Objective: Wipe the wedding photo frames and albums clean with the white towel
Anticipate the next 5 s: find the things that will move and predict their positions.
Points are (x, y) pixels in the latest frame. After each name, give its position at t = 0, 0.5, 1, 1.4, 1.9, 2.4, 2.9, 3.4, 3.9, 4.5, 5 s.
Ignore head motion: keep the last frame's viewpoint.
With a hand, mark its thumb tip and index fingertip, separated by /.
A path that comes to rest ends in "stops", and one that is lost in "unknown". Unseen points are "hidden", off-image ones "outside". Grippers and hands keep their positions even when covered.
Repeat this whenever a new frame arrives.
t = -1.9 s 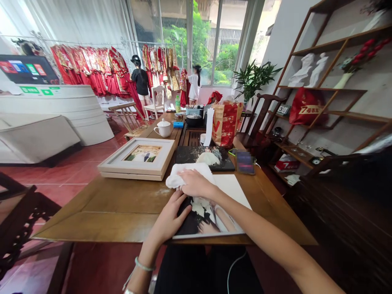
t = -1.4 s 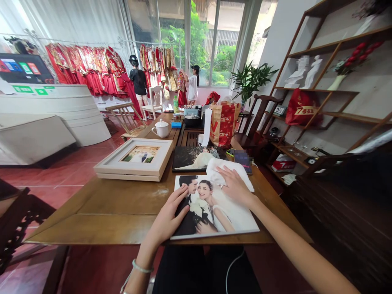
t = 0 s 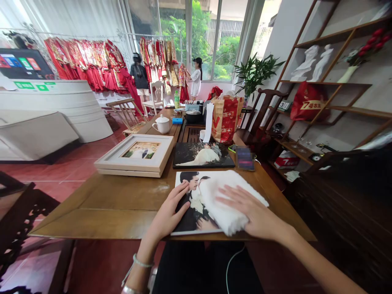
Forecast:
white towel: (232, 201) (215, 205) (232, 184) (233, 182) (242, 218) (231, 187) (233, 199) (216, 211) (242, 207) (241, 228) (194, 174)
right hand: (245, 220)/(215, 200) (228, 230)/(196, 206) (247, 205)/(218, 187) (241, 203)/(217, 183) (258, 249)/(219, 218) (234, 210)/(212, 186) (245, 223)/(215, 198) (223, 237)/(191, 208) (227, 216)/(219, 191) (238, 256)/(210, 217) (191, 186)/(181, 173)

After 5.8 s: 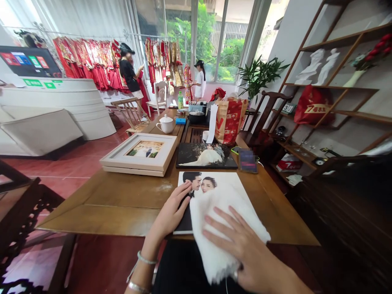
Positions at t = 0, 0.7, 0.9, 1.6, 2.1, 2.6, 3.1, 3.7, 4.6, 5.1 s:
white towel: (225, 229) (232, 194) (237, 233) (220, 187) (246, 192) (227, 213) (242, 182) (234, 225) (245, 207) (208, 235)
left hand: (190, 197)/(195, 186) (190, 198)/(196, 186) (190, 198)/(196, 187) (191, 198)/(197, 186) (191, 198)/(197, 186) (192, 198)/(198, 186) (194, 196)/(200, 185) (194, 197)/(199, 185) (191, 194)/(197, 185) (186, 189)/(197, 185)
right hand: (241, 259)/(203, 228) (238, 213)/(213, 192) (252, 252)/(219, 230) (227, 206)/(204, 188) (254, 214)/(225, 193) (238, 236)/(207, 211) (250, 202)/(225, 182) (259, 253)/(220, 224) (260, 236)/(225, 209) (188, 251)/(184, 218)

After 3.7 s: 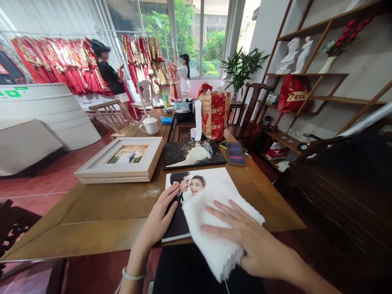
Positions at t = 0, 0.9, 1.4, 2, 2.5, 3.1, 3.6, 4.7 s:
white towel: (219, 227) (230, 205) (192, 242) (218, 182) (195, 172) (205, 229) (222, 169) (203, 195)
left hand: (177, 202)/(183, 188) (173, 200)/(181, 189) (166, 196)/(180, 188) (176, 205)/(181, 190) stops
right hand: (245, 252)/(203, 228) (246, 234)/(209, 211) (170, 264)/(167, 227) (208, 198)/(197, 181) (193, 186)/(180, 173) (224, 266)/(179, 234) (222, 185)/(204, 169) (204, 222)/(180, 197)

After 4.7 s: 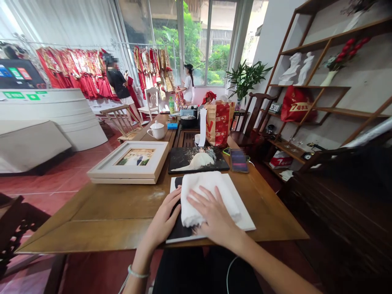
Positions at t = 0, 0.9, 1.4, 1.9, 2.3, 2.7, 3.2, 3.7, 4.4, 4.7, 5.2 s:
white towel: (208, 198) (204, 245) (214, 179) (208, 176) (207, 207) (234, 204) (202, 198) (209, 220) (247, 225) (250, 201) (246, 206)
white wedding portrait plaque with yellow stand: (208, 207) (208, 207) (208, 207) (208, 207) (208, 207) (208, 207) (208, 207) (208, 207) (204, 209) (198, 211) (176, 222)
left hand: (181, 204)/(188, 193) (176, 198)/(186, 191) (183, 207)/(187, 192) (183, 207)/(186, 192) (181, 204)/(187, 192) (180, 204)/(187, 192) (178, 204)/(185, 193) (171, 198)/(179, 190) (180, 205)/(167, 188) (172, 206)/(160, 193) (153, 210)/(139, 199)
right hand: (208, 223)/(186, 199) (202, 286)/(175, 246) (210, 192)/(198, 179) (209, 188)/(196, 177) (219, 236)/(190, 210) (247, 228)/(217, 205) (212, 226)/(185, 201) (211, 250)/(186, 215) (262, 245)/(246, 242) (266, 236)/(248, 210) (192, 238)/(174, 225)

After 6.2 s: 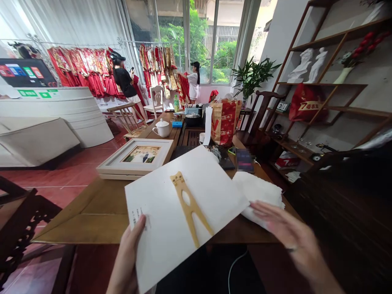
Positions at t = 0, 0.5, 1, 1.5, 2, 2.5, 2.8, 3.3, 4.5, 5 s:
white towel: (260, 197) (251, 197) (278, 209) (256, 201) (259, 196) (233, 186) (233, 184) (243, 194) (232, 190) (235, 192)
white wedding portrait plaque with yellow stand: (183, 212) (184, 225) (206, 213) (208, 204) (210, 204) stops
left hand: (148, 214)/(154, 211) (153, 218)/(156, 219) (182, 199)/(183, 202) (190, 195)/(182, 190) (188, 195)/(179, 182) (192, 201)/(193, 186) (189, 197)/(193, 186) stops
right hand: (266, 220)/(255, 202) (257, 209)/(247, 199) (296, 200)/(262, 197) (278, 194)/(257, 191) (280, 188)/(262, 184) (236, 199)/(220, 187) (241, 203)/(217, 183) (248, 214)/(223, 191) (234, 210)/(213, 187) (242, 212)/(216, 189)

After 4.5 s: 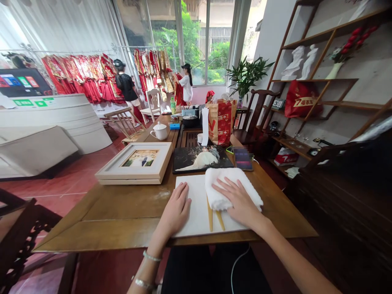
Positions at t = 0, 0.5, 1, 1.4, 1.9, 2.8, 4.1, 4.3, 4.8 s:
white towel: (231, 189) (234, 190) (225, 226) (228, 179) (221, 236) (240, 212) (193, 177) (206, 177) (239, 198)
right hand: (234, 208)/(212, 186) (241, 209)/(216, 189) (242, 252)/(203, 227) (231, 194)/(211, 179) (238, 266)/(197, 241) (247, 238)/(217, 209) (191, 187)/(178, 181) (204, 188)/(190, 181) (245, 221)/(218, 197)

